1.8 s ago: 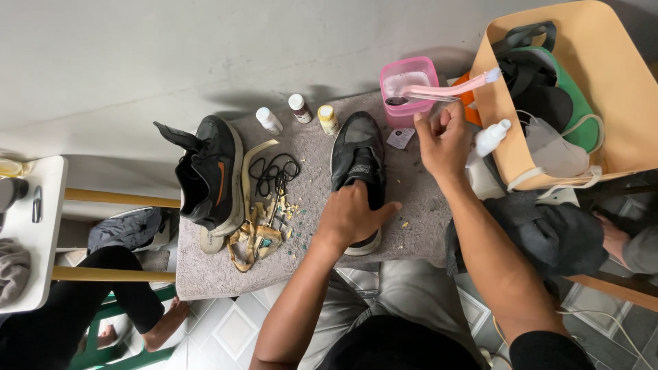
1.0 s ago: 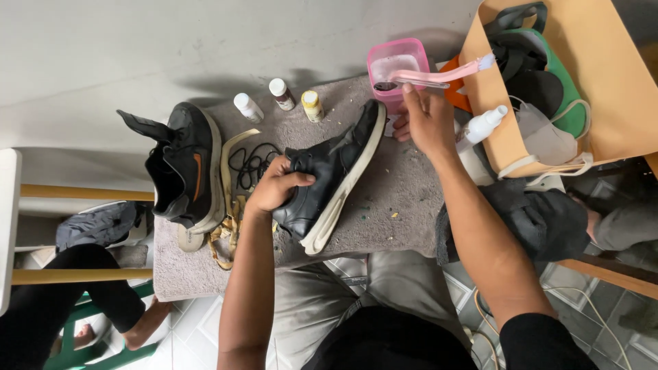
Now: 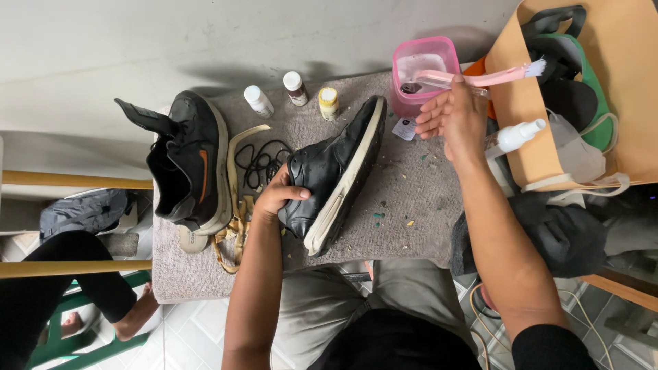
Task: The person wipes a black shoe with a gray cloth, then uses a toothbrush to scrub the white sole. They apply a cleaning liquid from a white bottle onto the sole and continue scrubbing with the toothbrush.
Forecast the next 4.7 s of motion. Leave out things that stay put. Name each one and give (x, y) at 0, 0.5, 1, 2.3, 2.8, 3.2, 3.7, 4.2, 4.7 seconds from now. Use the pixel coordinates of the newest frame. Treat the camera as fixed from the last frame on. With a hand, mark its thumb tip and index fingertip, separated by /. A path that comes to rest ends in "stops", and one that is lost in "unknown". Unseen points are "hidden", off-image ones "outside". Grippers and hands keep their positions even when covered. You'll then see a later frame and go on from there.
clear toothbrush: (450, 85) (448, 98) (446, 112) (414, 148) (410, 144) (408, 148) (411, 155) (406, 151) (406, 150)
left hand: (307, 193)/(315, 167) (303, 190)/(311, 164) (297, 180)/(305, 165) (297, 179)/(305, 162) (307, 192)/(311, 176) (292, 201)/(302, 186) (289, 204)/(303, 186) (286, 201)/(307, 183) (287, 202)/(308, 183)
right hand: (464, 76)/(425, 108) (448, 101)/(443, 99) (442, 111)/(437, 99) (411, 145)/(403, 144) (412, 142)/(404, 139) (415, 143)/(401, 142) (412, 150)/(401, 148) (408, 147)/(396, 147) (405, 147)/(393, 147)

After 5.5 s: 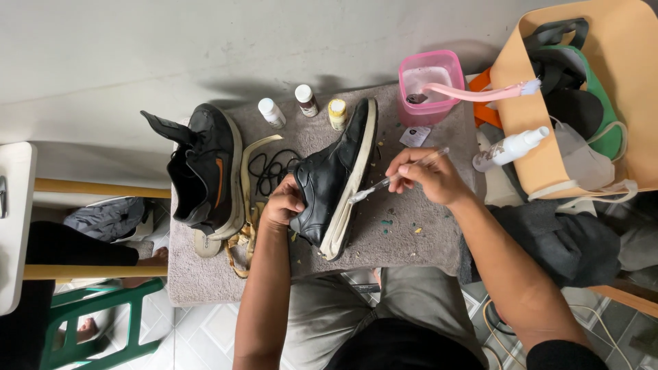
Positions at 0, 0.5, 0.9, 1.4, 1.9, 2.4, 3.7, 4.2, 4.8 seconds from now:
clear toothbrush: (399, 176) (398, 177) (404, 165) (398, 172) (396, 179) (395, 207) (395, 212) (387, 219) (403, 193)
right hand: (402, 166)/(390, 170) (403, 167)/(390, 174) (409, 161)/(395, 166) (401, 167)/(390, 174) (397, 170)/(387, 180) (400, 199)/(389, 202) (398, 210)/(385, 211) (393, 213)/(379, 217) (406, 196)/(392, 194)

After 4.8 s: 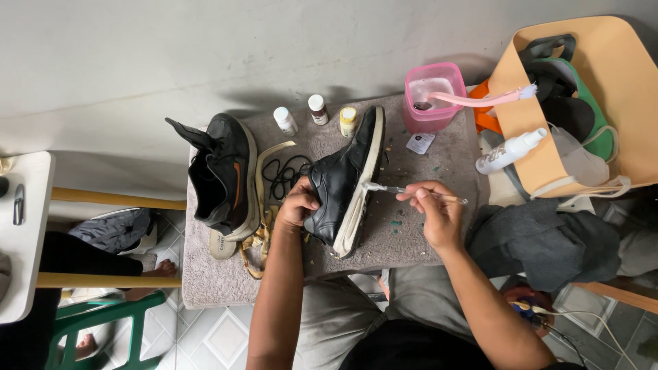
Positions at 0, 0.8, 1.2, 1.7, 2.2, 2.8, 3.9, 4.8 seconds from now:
clear toothbrush: (414, 193) (404, 217) (411, 199) (409, 205) (405, 208) (418, 188) (401, 227) (394, 248)
right hand: (417, 195)/(403, 194) (408, 211)/(395, 212) (415, 200)/(403, 199) (413, 201)/(402, 201) (410, 199)/(398, 200) (420, 190)/(406, 190) (402, 222)/(390, 226) (393, 239)/(384, 249)

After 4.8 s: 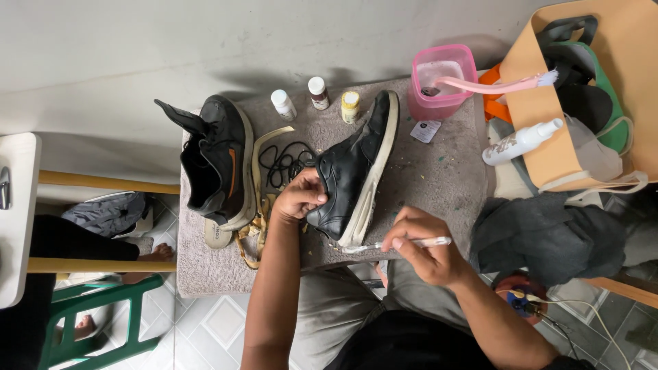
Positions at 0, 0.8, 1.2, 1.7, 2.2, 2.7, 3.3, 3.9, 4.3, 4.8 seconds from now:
clear toothbrush: (397, 245) (405, 226) (386, 246) (388, 246) (392, 239) (466, 93) (456, 114) (428, 212) (404, 211) (414, 201)
right hand: (396, 235)/(387, 246) (395, 227)/(385, 239) (384, 238)/(379, 250) (384, 239)/(381, 250) (395, 230)/(390, 243) (469, 86)/(469, 77) (458, 109)/(454, 100) (451, 198)/(426, 205) (413, 206)/(396, 218) (422, 201)/(403, 214)

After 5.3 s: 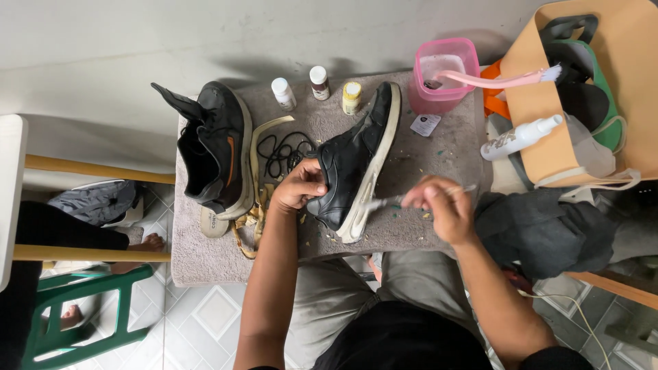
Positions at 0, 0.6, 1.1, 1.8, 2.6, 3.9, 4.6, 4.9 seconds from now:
clear toothbrush: (418, 196) (426, 180) (425, 174) (428, 170) (421, 182) (417, 179) (420, 193) (420, 193)
right hand: (423, 197)/(404, 207) (438, 180)/(419, 184) (438, 174)/(421, 175) (440, 173)/(423, 172) (439, 178)/(421, 178) (418, 194)/(410, 177) (510, 144)/(573, 113) (504, 136)/(560, 105)

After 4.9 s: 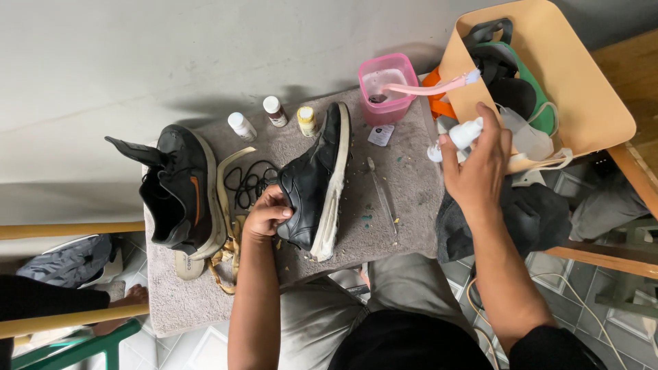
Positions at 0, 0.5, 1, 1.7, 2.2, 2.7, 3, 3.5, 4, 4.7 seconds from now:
clear toothbrush: (383, 196) (383, 196) (383, 196) (383, 196) (383, 196) (383, 196) (383, 196) (383, 196) (385, 194) (398, 90)
white spray bottle: (456, 140) (389, 175) (389, 175) (456, 135) (454, 145) (467, 145) stops
right hand: (443, 136)/(482, 101) (387, 181)/(368, 155) (385, 180)/(370, 159) (444, 133)/(478, 99) (435, 156)/(479, 112) (459, 153)/(489, 129) (461, 159)/(483, 134) (457, 168)/(505, 139) (388, 204)/(400, 200) (397, 95)/(400, 90)

